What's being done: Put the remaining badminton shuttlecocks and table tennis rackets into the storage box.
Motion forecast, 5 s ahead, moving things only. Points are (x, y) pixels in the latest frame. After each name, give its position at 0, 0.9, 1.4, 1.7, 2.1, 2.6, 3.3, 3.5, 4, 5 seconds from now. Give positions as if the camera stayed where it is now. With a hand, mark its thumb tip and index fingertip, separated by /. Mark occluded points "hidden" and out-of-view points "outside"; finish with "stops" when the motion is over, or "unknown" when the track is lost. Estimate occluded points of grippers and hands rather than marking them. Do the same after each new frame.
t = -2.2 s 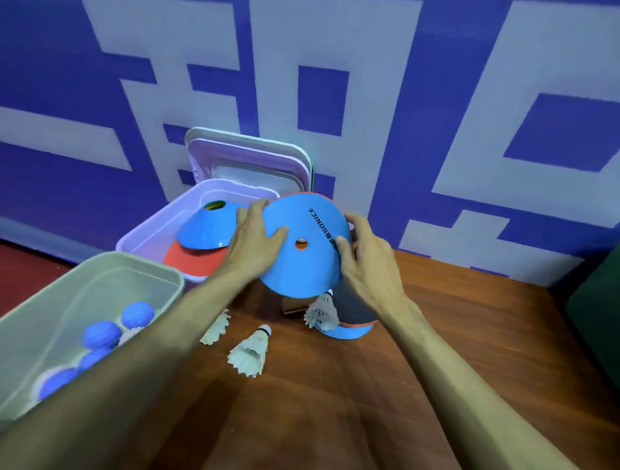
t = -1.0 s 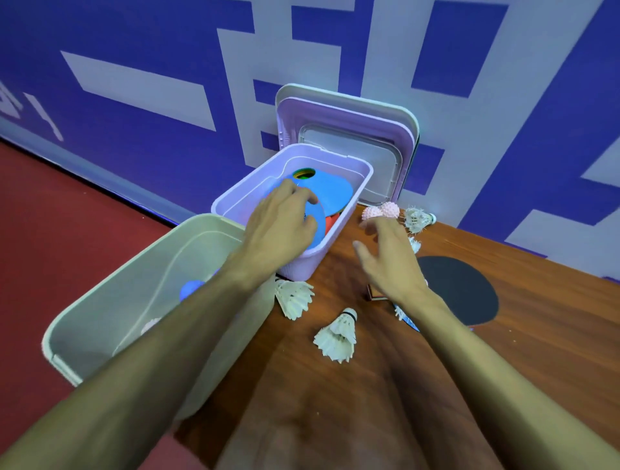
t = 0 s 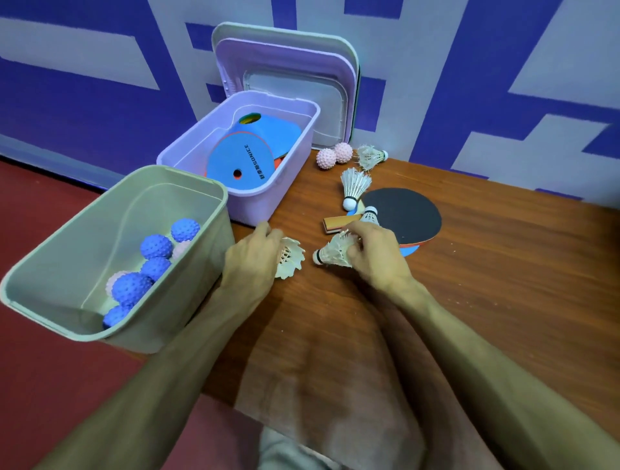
white shuttlecock: (289, 258) outside outside outside hidden hidden hidden hidden hidden outside
white shuttlecock: (335, 250) outside outside outside outside stops
white shuttlecock: (369, 216) (369, 216) (369, 216) (369, 216) (369, 216) (369, 216) (372, 221) (398, 221) outside outside
white shuttlecock: (354, 187) (354, 187) (354, 187) (354, 187) (354, 187) (354, 186) (355, 184) (357, 182) outside outside
left hand: (272, 247)/(273, 239) outside outside outside outside (402, 190)/(418, 184) (356, 184)/(360, 165) (354, 183)/(352, 171) (615, 161)/(614, 155) outside
right hand: (357, 242)/(343, 235) outside outside outside outside (486, 186)/(477, 187) (390, 215)/(382, 214) (415, 213)/(409, 216) outside outside

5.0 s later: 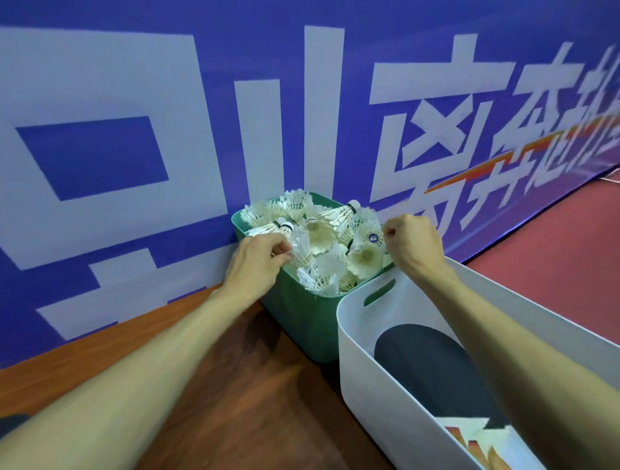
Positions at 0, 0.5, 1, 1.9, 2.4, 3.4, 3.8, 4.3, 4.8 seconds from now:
white shuttlecock: (295, 247) (284, 258) (284, 258) (284, 258) (284, 258) (284, 258) (284, 258) hidden hidden
white shuttlecock: outside outside outside outside outside (343, 263) hidden hidden hidden
left hand: (292, 253)/(292, 253) (251, 265)/(251, 244) outside outside outside (302, 282)/(305, 268) (257, 308)/(263, 295) outside outside
right hand: (402, 238)/(390, 244) (358, 240)/(354, 241) (36, 345)/(38, 338) outside outside (354, 264)/(359, 256) (327, 248)/(331, 233) outside outside

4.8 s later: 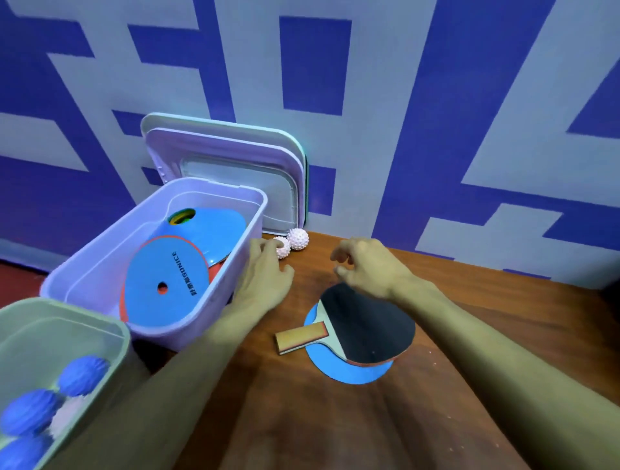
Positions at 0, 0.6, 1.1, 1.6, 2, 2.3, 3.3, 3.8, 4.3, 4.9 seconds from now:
pink spiky ball: (281, 247) (287, 247) (292, 283) outside outside (23, 454) hidden hidden hidden hidden
pink spiky ball: (297, 238) (298, 239) (332, 266) (175, 355) (45, 379) (81, 367) (80, 380) stops
black table tennis racket: (360, 327) (360, 327) (360, 327) (360, 327) (360, 327) (360, 327) (360, 327) (398, 311) outside hidden
left hand: (286, 266)/(283, 245) (287, 254)/(282, 237) (311, 287)/(295, 267) (22, 452)/(10, 390) outside outside (310, 344)/(306, 316) (338, 342)/(332, 326) outside unknown
right hand: (337, 263)/(332, 256) (296, 246)/(303, 233) (324, 283)/(334, 256) (132, 409)/(148, 353) outside (54, 373)/(35, 350) (407, 350)/(398, 338) (427, 306)/(455, 280) outside unknown

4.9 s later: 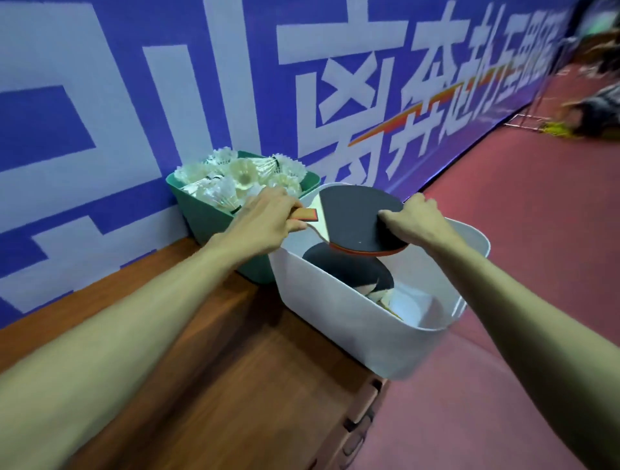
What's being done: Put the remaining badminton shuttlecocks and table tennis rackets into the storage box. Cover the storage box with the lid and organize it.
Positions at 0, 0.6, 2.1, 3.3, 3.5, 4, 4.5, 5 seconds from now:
black table tennis racket: (356, 220) (352, 266) hidden hidden hidden hidden hidden hidden
left hand: (307, 222)/(301, 214) (313, 239)/(317, 237) outside unknown
right hand: (385, 210)/(408, 208) (377, 247)/(386, 248) outside/(2, 388) outside outside outside outside outside

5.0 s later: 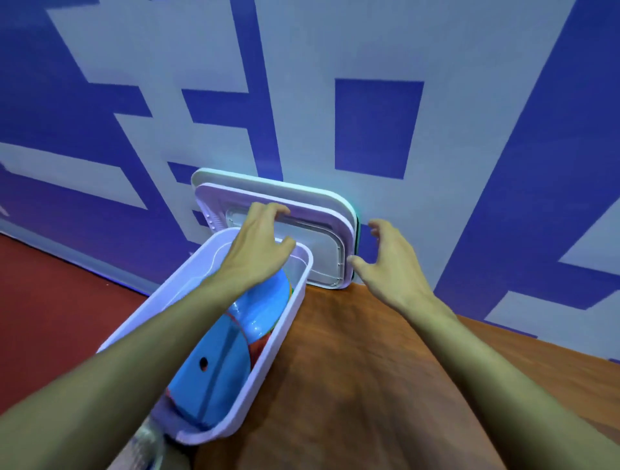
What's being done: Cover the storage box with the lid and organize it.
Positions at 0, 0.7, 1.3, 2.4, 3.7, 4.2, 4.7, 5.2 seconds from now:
small grey lid: (302, 245) (284, 236) (358, 266) outside outside outside outside outside
purple lid: (286, 218) (274, 213) (359, 234) outside outside stops
large pale grey-green lid: (277, 188) (284, 201) (366, 230) (476, 382) (376, 460) stops
dark green lid: (357, 233) (404, 240) (456, 248) hidden hidden hidden hidden hidden
left hand: (286, 238)/(286, 211) (242, 213)/(217, 168) (314, 217)/(294, 184) (467, 388)/(434, 370) outside unknown
right hand: (351, 255)/(370, 219) (327, 238)/(347, 222) (421, 265)/(447, 244) outside outside unknown

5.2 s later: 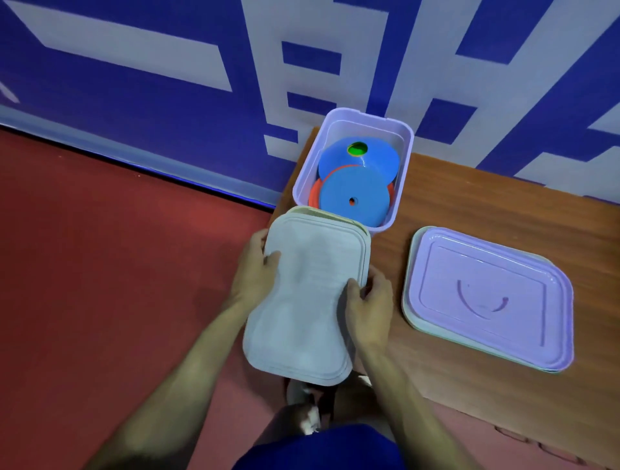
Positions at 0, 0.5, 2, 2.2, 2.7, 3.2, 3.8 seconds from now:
small grey lid: (308, 296) (313, 284) (308, 273) stops
purple lid: (489, 296) (489, 296) (489, 296) (489, 296) (487, 298) (529, 283) (502, 188)
left hand: (274, 253)/(272, 231) (282, 233)/(283, 214) (371, 236)/(383, 219) (437, 256)/(454, 247) (426, 270)/(416, 251) (463, 232)/(467, 225) (441, 147)/(424, 137)
right hand: (352, 281)/(357, 264) (358, 269)/(365, 252) (433, 274)/(423, 278) (496, 281)/(485, 279) (541, 292)/(553, 274) (520, 249)/(520, 237) (513, 227)/(495, 210)

